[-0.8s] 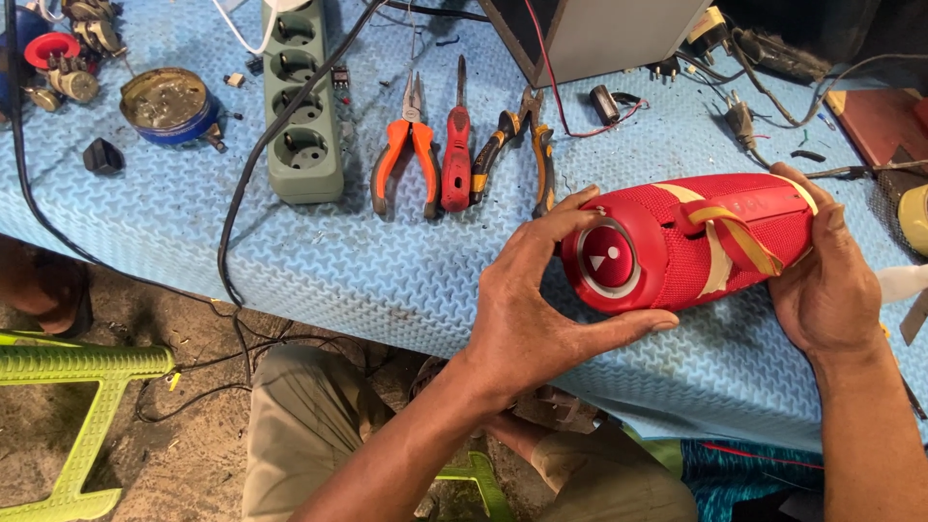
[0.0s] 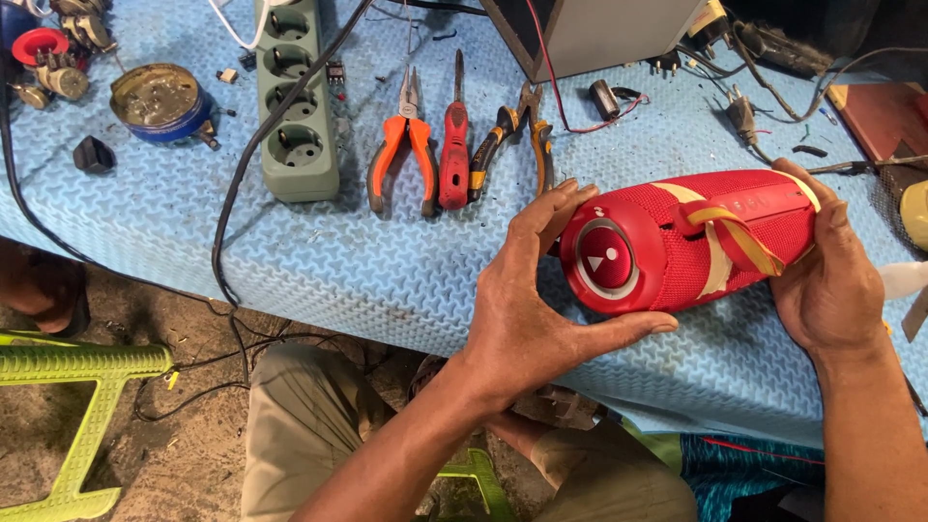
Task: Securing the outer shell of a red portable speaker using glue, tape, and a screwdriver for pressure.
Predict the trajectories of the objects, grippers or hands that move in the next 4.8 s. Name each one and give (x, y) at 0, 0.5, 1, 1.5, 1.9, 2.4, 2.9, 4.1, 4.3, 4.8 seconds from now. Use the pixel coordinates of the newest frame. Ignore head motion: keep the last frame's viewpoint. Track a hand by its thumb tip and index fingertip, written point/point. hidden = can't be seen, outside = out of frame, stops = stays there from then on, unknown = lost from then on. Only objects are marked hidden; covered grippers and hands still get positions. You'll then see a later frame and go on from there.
red portable speaker: (687, 239) (687, 240) (693, 242) (705, 248) (702, 250) (714, 260) (737, 261) (727, 238) (724, 237) (733, 240)
left hand: (657, 328)/(574, 187) (655, 324)/(579, 188) (629, 307)/(606, 193) (658, 267)/(623, 192) (638, 234)/(622, 178) (656, 265)/(629, 190) (676, 316)/(680, 202) (660, 281)/(671, 171) (661, 277)/(670, 167) (666, 284)/(675, 170)
right hand: (836, 201)/(779, 166) (835, 205)/(782, 167) (828, 222)/(790, 174) (810, 258)/(797, 187) (781, 274)/(796, 195) (774, 287)/(800, 205) (783, 295)/(828, 227) (779, 267)/(810, 197) (779, 263)/(809, 195) (790, 267)/(814, 198)

